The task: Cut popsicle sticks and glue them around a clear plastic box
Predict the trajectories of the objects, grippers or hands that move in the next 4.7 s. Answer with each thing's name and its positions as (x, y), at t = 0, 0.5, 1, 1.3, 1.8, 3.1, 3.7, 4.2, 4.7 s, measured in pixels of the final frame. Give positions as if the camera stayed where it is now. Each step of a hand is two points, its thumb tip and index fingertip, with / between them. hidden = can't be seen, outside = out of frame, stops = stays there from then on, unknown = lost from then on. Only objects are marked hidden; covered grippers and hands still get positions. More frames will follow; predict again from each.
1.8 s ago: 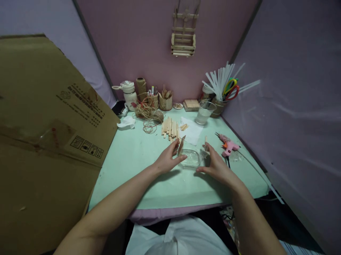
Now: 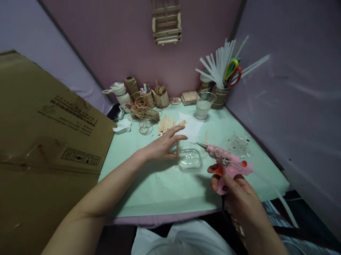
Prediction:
clear plastic box with glued-on sticks: (190, 159) (193, 158) (192, 158) (193, 157) (194, 158) (197, 159) stops
pink hot glue gun: (226, 163) (230, 170) (220, 180) (207, 184) hidden (193, 179) (193, 179) (192, 180) (192, 182)
left hand: (180, 156)/(189, 140) (184, 157)/(188, 144) (183, 153)/(187, 150) stops
right hand: (224, 171)/(215, 170) (218, 178)/(214, 172) (210, 188)/(205, 182) (204, 199)/(202, 182) unknown

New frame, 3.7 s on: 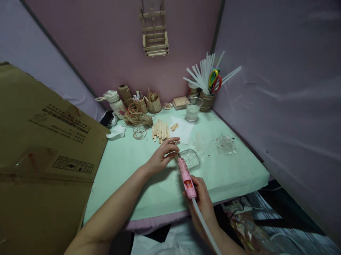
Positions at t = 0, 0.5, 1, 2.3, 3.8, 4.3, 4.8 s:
pink hot glue gun: (186, 177) (185, 178) (184, 180) (186, 180) (227, 136) (225, 137) (224, 138)
left hand: (175, 153)/(179, 153) (176, 153)/(180, 153) (177, 153)/(180, 153) (177, 154)/(181, 154) (180, 159)/(182, 158) (178, 160)/(188, 145) (177, 164)/(175, 150)
right hand: (187, 189)/(186, 177) (186, 191)/(186, 178) (186, 193)/(186, 180) (186, 193)/(186, 182) (224, 132)/(220, 139) unknown

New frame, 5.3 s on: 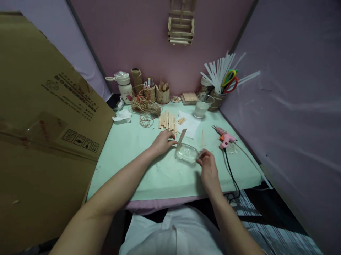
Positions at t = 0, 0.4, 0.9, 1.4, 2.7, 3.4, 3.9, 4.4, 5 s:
clear plastic box with glued-on sticks: (187, 153) (184, 152) (184, 151) (184, 151) (196, 152) (190, 151) (186, 147) (186, 147) (192, 149)
left hand: (177, 143)/(175, 141) (170, 141)/(174, 136) (175, 146)/(181, 138) (175, 147)/(183, 136) (174, 147)/(180, 139) (181, 154)/(181, 134) (187, 154)/(184, 130) (189, 154)/(190, 131) (193, 158)/(188, 135)
right hand: (206, 155)/(202, 149) (190, 162)/(199, 149) (187, 158)/(196, 143) (187, 158)/(196, 143) (205, 156)/(208, 137) (208, 149)/(210, 133) (181, 149)/(182, 134) (184, 147)/(183, 134) (188, 149)/(197, 132)

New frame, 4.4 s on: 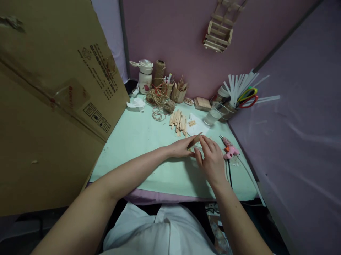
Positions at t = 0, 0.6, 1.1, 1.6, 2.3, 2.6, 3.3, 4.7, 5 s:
clear plastic box with glued-on sticks: (195, 149) (199, 152) (200, 154) (198, 152) (199, 153) (201, 152) (200, 152) (197, 152) (197, 152)
wooden popsicle stick: hidden hidden hidden hidden hidden hidden hidden (175, 120) (189, 143)
left hand: (198, 156)/(202, 135) (200, 161)/(198, 137) (198, 158)/(194, 138) (196, 156)/(193, 138) (199, 162)/(193, 137) (177, 133)/(180, 129) (176, 125)/(177, 124) (164, 114)/(166, 117) (177, 134)/(174, 139)
right hand: (196, 148)/(197, 135) (200, 151)/(213, 137) (196, 152)/(209, 132) (189, 150)/(199, 133) (206, 155)/(231, 133) (206, 157)/(225, 137) (198, 154)/(221, 140) (217, 155)/(232, 147) (202, 158)/(202, 153)

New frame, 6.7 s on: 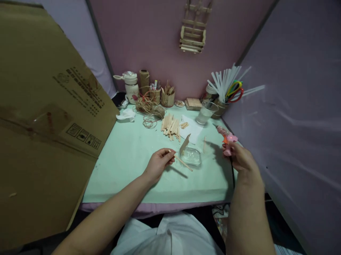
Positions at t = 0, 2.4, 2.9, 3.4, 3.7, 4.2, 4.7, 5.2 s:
pink hot glue gun: (228, 138) (189, 169) (191, 170) (192, 172) (194, 172) (195, 172) (197, 172) (187, 168)
wooden popsicle stick: (182, 162) (165, 157) stops
left hand: (177, 152)/(175, 153) (165, 156)/(164, 155) stops
right hand: (227, 141)/(224, 145) (189, 175)/(183, 181) unknown

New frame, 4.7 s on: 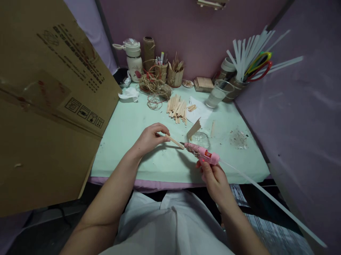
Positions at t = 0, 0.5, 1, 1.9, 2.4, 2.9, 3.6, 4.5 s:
pink hot glue gun: (204, 154) (194, 150) (194, 151) (237, 133) (231, 131) stops
wooden popsicle stick: (174, 140) (172, 140) (172, 140) (176, 136) (182, 134) (192, 133) (201, 144) (203, 143)
left hand: (170, 138)/(169, 136) (171, 139)/(170, 137) (171, 139)/(170, 137) (175, 135)/(173, 134) (183, 134)/(182, 134) (188, 135)/(188, 135) (191, 127)/(202, 129) (194, 134)/(196, 138)
right hand: (202, 159)/(195, 166) (194, 156)/(186, 160) (194, 158)/(187, 162) (239, 126)/(236, 128) (229, 137)/(235, 133) (197, 132)/(195, 136) (208, 143)/(209, 147) (210, 141)/(211, 143)

